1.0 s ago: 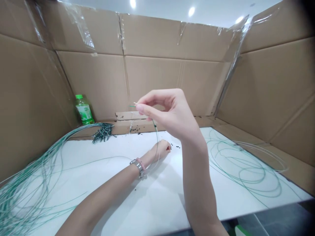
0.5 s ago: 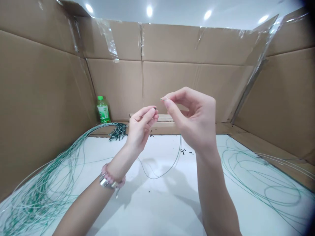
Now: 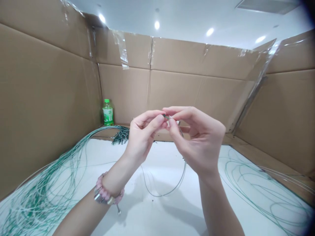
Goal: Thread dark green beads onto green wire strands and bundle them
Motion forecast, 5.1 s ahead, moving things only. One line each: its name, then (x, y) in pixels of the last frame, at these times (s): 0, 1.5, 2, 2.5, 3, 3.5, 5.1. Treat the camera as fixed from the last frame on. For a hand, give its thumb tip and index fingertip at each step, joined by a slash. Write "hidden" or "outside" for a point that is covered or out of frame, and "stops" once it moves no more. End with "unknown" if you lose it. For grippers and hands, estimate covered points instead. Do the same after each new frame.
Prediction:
green and white wire strand pair: (170, 192) (163, 193) (163, 190) (162, 190) (160, 194) (157, 195) (184, 185)
dark green bead: hidden (179, 175) (178, 177) (172, 183) (171, 187) (165, 189) (189, 182)
dark green bead: (164, 117) hidden (164, 118) (163, 117) (165, 119) hidden (198, 162)
left hand: (167, 117)/(165, 114) (164, 117)/(163, 118) (164, 120)/(166, 120) (162, 118)/(163, 118) (164, 122)/(166, 120) (161, 119)/(164, 123) unknown
right hand: (168, 124)/(169, 125) (166, 122)/(163, 123) (164, 122)/(163, 122) (169, 121)/(161, 123) (169, 122)/(166, 124) (169, 131)/(166, 132) (187, 115)/(187, 120)

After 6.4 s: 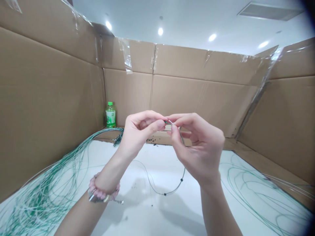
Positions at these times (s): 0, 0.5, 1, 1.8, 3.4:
right hand: (171, 132)/(172, 132) (174, 130)/(171, 133) (170, 127)/(169, 130) (175, 126)/(169, 130) (171, 127)/(167, 130)

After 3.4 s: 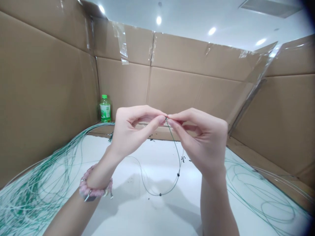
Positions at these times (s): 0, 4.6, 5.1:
right hand: (171, 121)/(167, 124) (134, 197)/(124, 171) (134, 173)/(129, 173)

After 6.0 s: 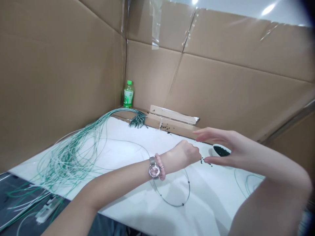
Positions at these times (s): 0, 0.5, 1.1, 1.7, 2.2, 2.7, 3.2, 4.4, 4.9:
green and white wire strand pair: (175, 206) (174, 208) (174, 208) (175, 208) (181, 184) (188, 196) (191, 188) (193, 192) (188, 184)
dark green bead: (183, 204) (182, 206) (182, 207) (183, 207) (196, 181) (195, 196) (200, 187) (202, 193) (198, 184)
dark green bead: (189, 182) (187, 183) (188, 183) (188, 183) (198, 179) (216, 172) (213, 163) (219, 173) (214, 167)
dark green bead: hidden hidden hidden hidden hidden hidden (211, 146) (218, 154) (216, 152)
left hand: (187, 156)/(186, 163) (179, 157)/(183, 163) (178, 156)/(182, 162) (178, 155)/(181, 162) (190, 128)/(190, 131) (198, 119)/(195, 122) (196, 115)/(193, 117) (207, 116)/(197, 122) (196, 119)/(193, 128)
right hand: (205, 160)/(195, 140) (203, 162)/(194, 139) (210, 164)/(200, 141) (213, 164)/(202, 139) (216, 133)/(210, 125) (198, 121)/(191, 123) (204, 129)/(196, 126) (201, 124)/(199, 128) (207, 121)/(205, 124)

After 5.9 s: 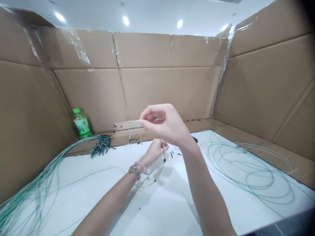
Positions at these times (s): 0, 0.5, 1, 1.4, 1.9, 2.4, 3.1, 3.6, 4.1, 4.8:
green and white wire strand pair: (149, 185) (123, 214) (121, 206) (121, 204) (123, 204) (121, 204) (122, 201) (125, 200) (127, 207) (145, 191)
dark green bead: (155, 180) (130, 208) (128, 201) (128, 200) (129, 199) (127, 199) (129, 196) (133, 194) (135, 199) (149, 187)
dark green bead: (164, 161) (147, 180) (143, 175) (143, 174) (144, 174) (142, 175) (140, 176) (143, 175) (141, 189) (154, 182)
dark green bead: (164, 159) (147, 177) (144, 172) (143, 172) (145, 171) (143, 173) (142, 171) (144, 169) (144, 180) (155, 180)
dark green bead: hidden (124, 118) (123, 119) (122, 120) (122, 119) (121, 122) (121, 122) (122, 124) (139, 131) (163, 142)
left hand: (168, 139)/(167, 139) (123, 116)/(124, 120) (122, 118)/(123, 121) (122, 118)/(122, 121) (122, 118)/(123, 120) (122, 121)/(122, 121) (123, 122)/(124, 122) (122, 122)/(126, 127) (121, 124)/(121, 131) (160, 144)/(160, 146)
right hand: (143, 122)/(142, 127) (126, 124)/(125, 127) (125, 123)/(122, 127) (125, 122)/(122, 127) (126, 123)/(122, 127) (123, 124)/(122, 129) (124, 125)/(120, 131) (125, 125)/(122, 130) (140, 140)/(141, 142) (148, 122)/(149, 126)

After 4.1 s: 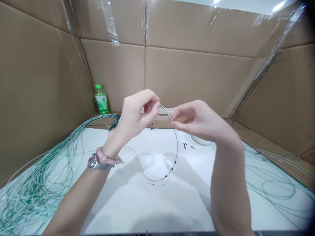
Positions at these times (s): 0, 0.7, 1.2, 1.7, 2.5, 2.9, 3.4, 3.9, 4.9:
green and white wire strand pair: (158, 180) (183, 171) (208, 163) (195, 165) (169, 180) (167, 180) (167, 179) (167, 177) (162, 181)
dark green bead: (166, 176) (187, 169) (210, 159) (200, 161) (176, 177) (173, 176) (173, 176) (174, 174) (167, 179)
dark green bead: (172, 168) (192, 166) (212, 156) (202, 158) (178, 174) (176, 175) (176, 174) (176, 171) (168, 177)
dark green bead: (175, 162) (193, 164) (212, 155) (203, 157) (179, 173) (177, 173) (177, 173) (177, 170) (169, 176)
dark green bead: (179, 114) (202, 130) (210, 125) (207, 129) hidden hidden hidden hidden (180, 137)
left hand: (157, 104)/(156, 111) (180, 134)/(178, 135) unknown
right hand: (172, 124)/(173, 126) (189, 106)/(189, 111) (200, 102)/(198, 109) (195, 104)/(194, 109) (172, 105)/(172, 106) (170, 105)/(171, 107) (172, 106)/(171, 108) (171, 104)/(169, 107) (163, 106)/(164, 105)

